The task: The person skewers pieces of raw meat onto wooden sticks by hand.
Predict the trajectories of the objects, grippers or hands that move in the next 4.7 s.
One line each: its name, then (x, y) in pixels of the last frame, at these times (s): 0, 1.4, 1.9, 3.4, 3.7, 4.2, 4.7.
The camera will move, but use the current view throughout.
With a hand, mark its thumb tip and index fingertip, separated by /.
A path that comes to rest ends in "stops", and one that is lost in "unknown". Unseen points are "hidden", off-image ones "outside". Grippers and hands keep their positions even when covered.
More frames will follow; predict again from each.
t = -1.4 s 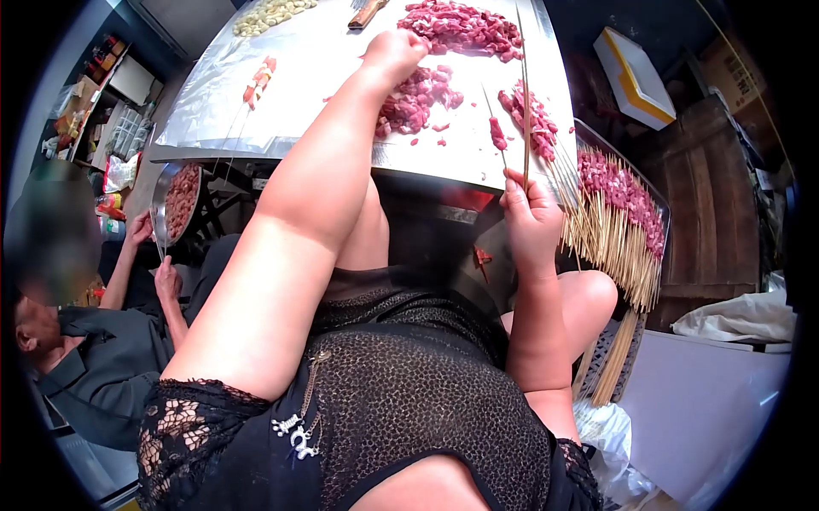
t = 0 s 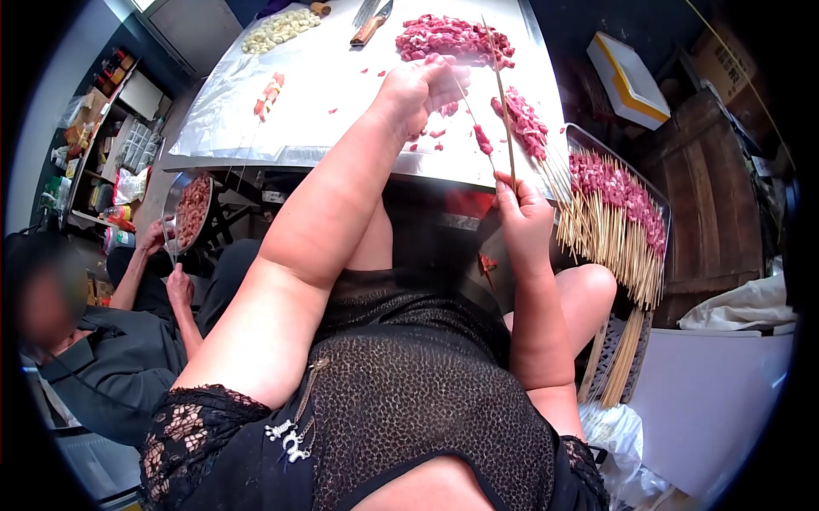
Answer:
wooden skewer with meat: (482, 138) (488, 128) (491, 129) (480, 105) (478, 104) (482, 107) (462, 123)
bare wooden skewers: (504, 115) (519, 106) (522, 103) (513, 73) (512, 80) (524, 81) (482, 90)
left hand: (443, 58)/(455, 63) (470, 73)/(484, 84) (463, 64)/(475, 79) (451, 57)/(475, 67) (458, 73)/(475, 79) (459, 92)/(461, 92) (432, 64)/(440, 60)
right hand: (502, 184)/(498, 176) (502, 178)/(495, 167) (505, 179)/(500, 169) (497, 147)/(490, 139) (496, 151)/(488, 143) (497, 159)/(496, 148) (486, 175)/(482, 162)

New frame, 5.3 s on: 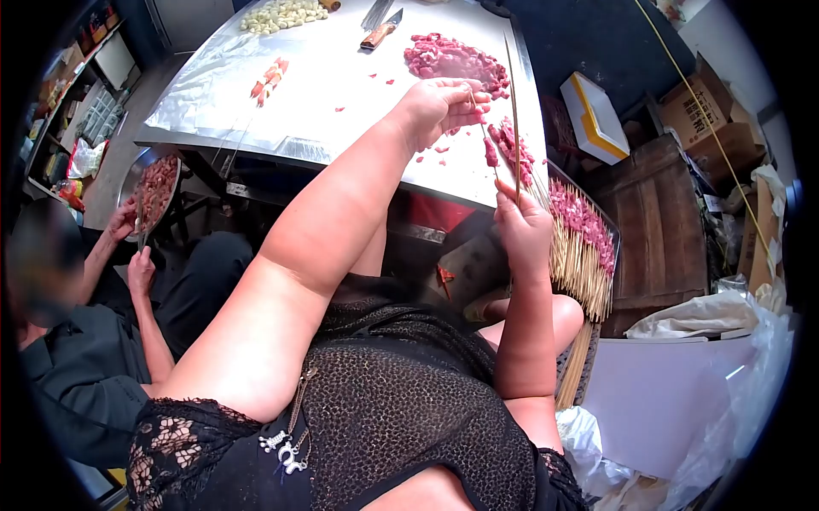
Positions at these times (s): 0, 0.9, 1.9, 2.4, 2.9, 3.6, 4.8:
wooden skewer with meat: (489, 146) (490, 143) (494, 131) (498, 130) (469, 135) (465, 131) (475, 139)
bare wooden skewers: (516, 123) (515, 118) (527, 99) (538, 112) (493, 119) (506, 134) (502, 135)
left hand: (467, 84)/(479, 87) (463, 79)/(477, 79) (476, 77)/(490, 87) (461, 69)/(480, 87) (471, 94)/(481, 98) (459, 71)/(459, 83) (451, 70)/(449, 67)
right hand: (501, 196)/(498, 183) (499, 192)/(497, 178) (498, 169)/(493, 159) (508, 177)/(500, 165) (483, 195)/(482, 180) (478, 189)/(472, 171) (501, 203)/(494, 191)

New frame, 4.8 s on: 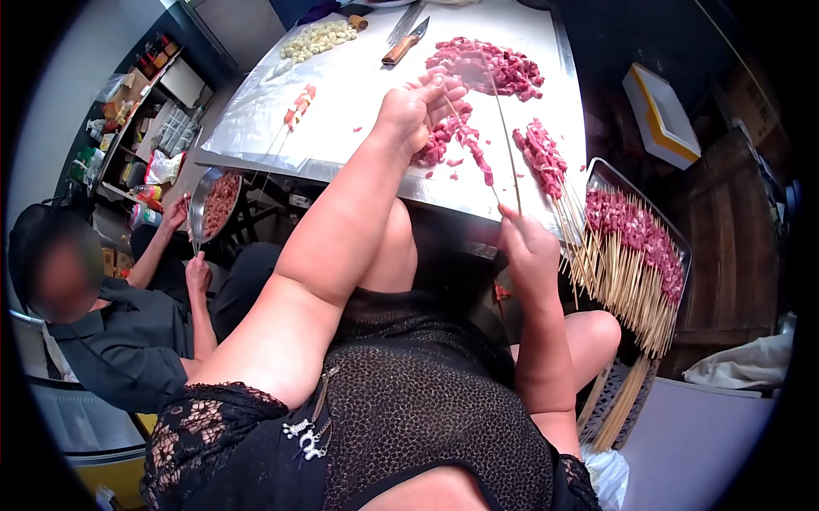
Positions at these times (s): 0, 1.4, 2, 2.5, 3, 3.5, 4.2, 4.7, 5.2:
wooden skewer with meat: (475, 149) (490, 160) (497, 157) (523, 133) (519, 139) (495, 141) (505, 139) stops
bare wooden skewers: (507, 141) (516, 139) (527, 134) (569, 129) (564, 134) (530, 128) (542, 131) stops
left hand: (441, 77)/(446, 73) (458, 90)/(475, 95) (482, 99)/(499, 109) (468, 107)/(460, 98) (463, 101)/(456, 93) (456, 71)/(467, 73) (445, 110)/(446, 98) (444, 98)/(441, 101) (448, 106)/(454, 102)
right hand: (508, 220)/(503, 207) (511, 220)/(508, 209) (503, 206)/(497, 192) (532, 203)/(527, 188) (529, 211)/(525, 197) stops

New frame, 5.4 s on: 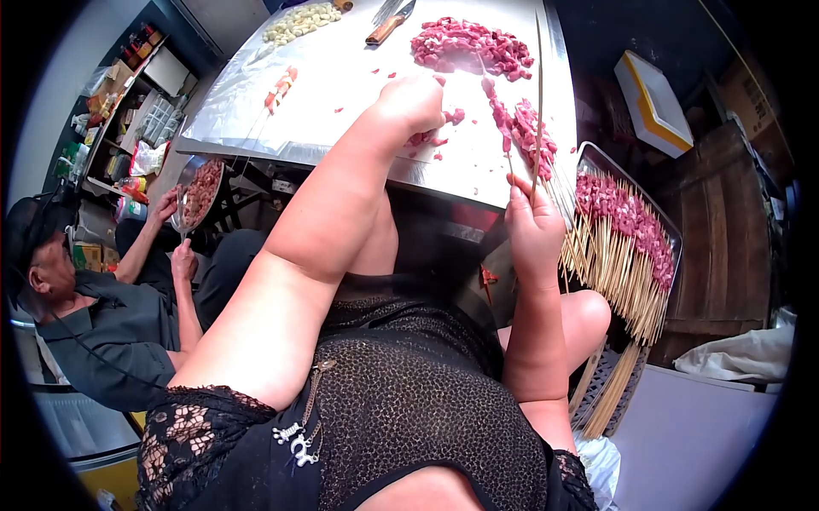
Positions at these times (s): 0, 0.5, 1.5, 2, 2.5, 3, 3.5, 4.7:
wooden skewer with meat: (500, 118) (501, 119) (479, 114) (485, 115) (501, 116) (474, 125) (474, 133) (511, 128)
bare wooden skewers: (540, 112) (540, 114) (517, 96) (517, 97) (540, 105) (498, 91) (518, 113) (542, 117)
left hand: (437, 113)/(434, 110) (452, 102)/(450, 96) (445, 43)/(460, 50) (453, 51)/(470, 56) (483, 69)/(497, 75) (469, 65)/(478, 61) (458, 55)/(482, 64) (449, 58)/(451, 58)
right hand: (515, 191)/(508, 177) (514, 191)/(509, 177) (507, 194)/(503, 178) (514, 193)/(510, 178) (513, 187)/(506, 175) (494, 195)/(490, 172) (490, 209)/(489, 191) (532, 167)/(520, 170)

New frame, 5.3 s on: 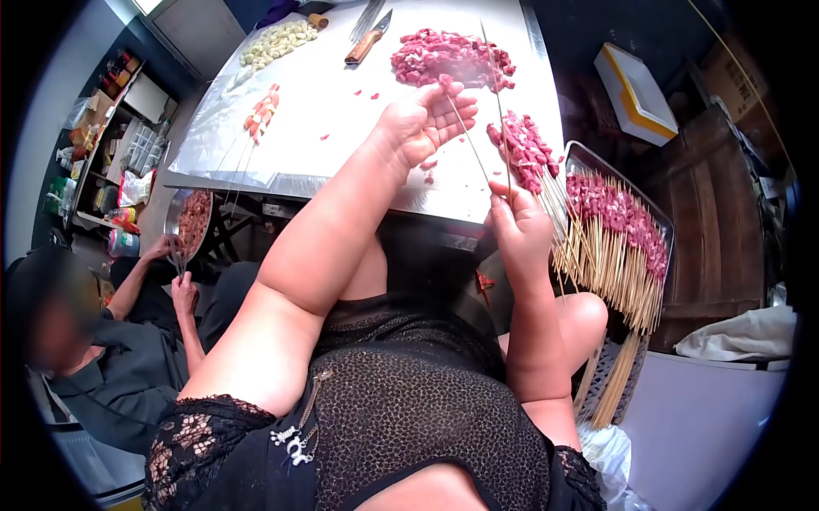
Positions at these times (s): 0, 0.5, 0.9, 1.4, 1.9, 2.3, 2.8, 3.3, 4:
bare wooden skewers: (499, 115) (495, 112) (499, 117) (498, 121) (502, 118) (507, 119) (509, 115) (520, 117) (550, 117)
wooden skewer with meat: (468, 138) (468, 141) (473, 146) (477, 153) (481, 157) (477, 155) (480, 153) (484, 151) (499, 132)
piece of raw meat: (445, 82) (444, 85) (452, 93) (452, 91) (469, 99) (456, 92) (468, 101) (475, 106) (498, 128)
left hand: (434, 85)/(458, 90) (441, 88)/(462, 92) (454, 92)/(466, 94) (452, 88)/(466, 94) (460, 95)/(475, 99) (452, 90)/(465, 92) (460, 99)/(479, 102) (469, 106)/(494, 110) (451, 53)/(457, 55)
right hand: (496, 199)/(490, 188) (490, 198)/(486, 185) (492, 202)/(488, 189) (499, 208)/(495, 195) (493, 201)/(490, 186) (495, 206)/(491, 192) (494, 206)/(489, 191) (491, 201)/(488, 184) (512, 211)/(504, 195)

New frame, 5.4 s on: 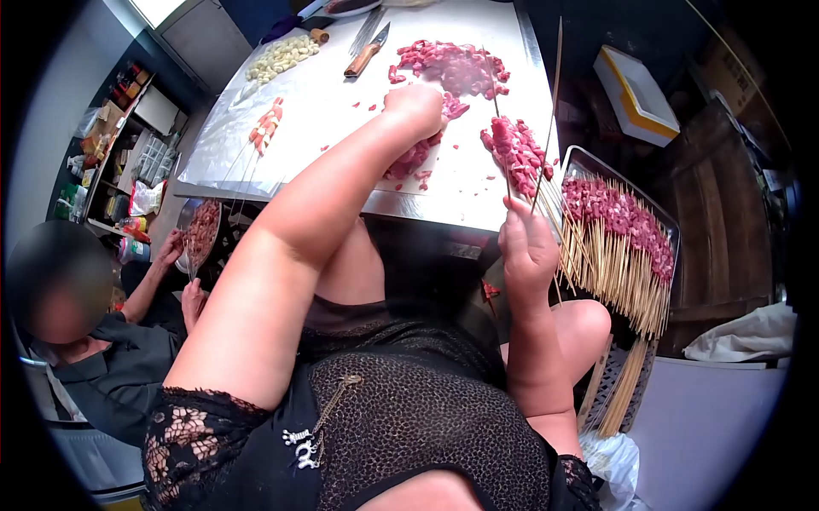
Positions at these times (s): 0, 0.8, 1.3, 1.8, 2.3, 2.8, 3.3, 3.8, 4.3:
bare wooden skewers: (552, 121) (504, 133) (483, 136) (518, 128) (483, 129) (508, 129) (490, 126) (483, 138) (489, 134)
wooden skewer with meat: (500, 141) (470, 156) (455, 164) (475, 146) (450, 156) (467, 143) (457, 157) (460, 166) (460, 157)
piece of raw meat: (500, 138) (472, 158) (456, 167) (474, 142) (451, 158) (467, 136) (458, 159) (461, 169) (460, 158)
left hand: (442, 116)/(432, 112) (399, 79)/(424, 86) (409, 87)/(429, 91) (437, 93)/(458, 102) (402, 80)/(422, 82) (452, 96)/(471, 100) (405, 77)/(422, 80) (413, 79)/(431, 85) (451, 103)/(460, 101)
right hand: (513, 216)/(507, 200) (497, 230)/(493, 212) (486, 229)/(481, 215) (485, 211)/(479, 196) (482, 220)/(477, 207) (481, 205)/(471, 192) (488, 224)/(483, 210) (495, 231)/(491, 216) (482, 222)/(477, 208)

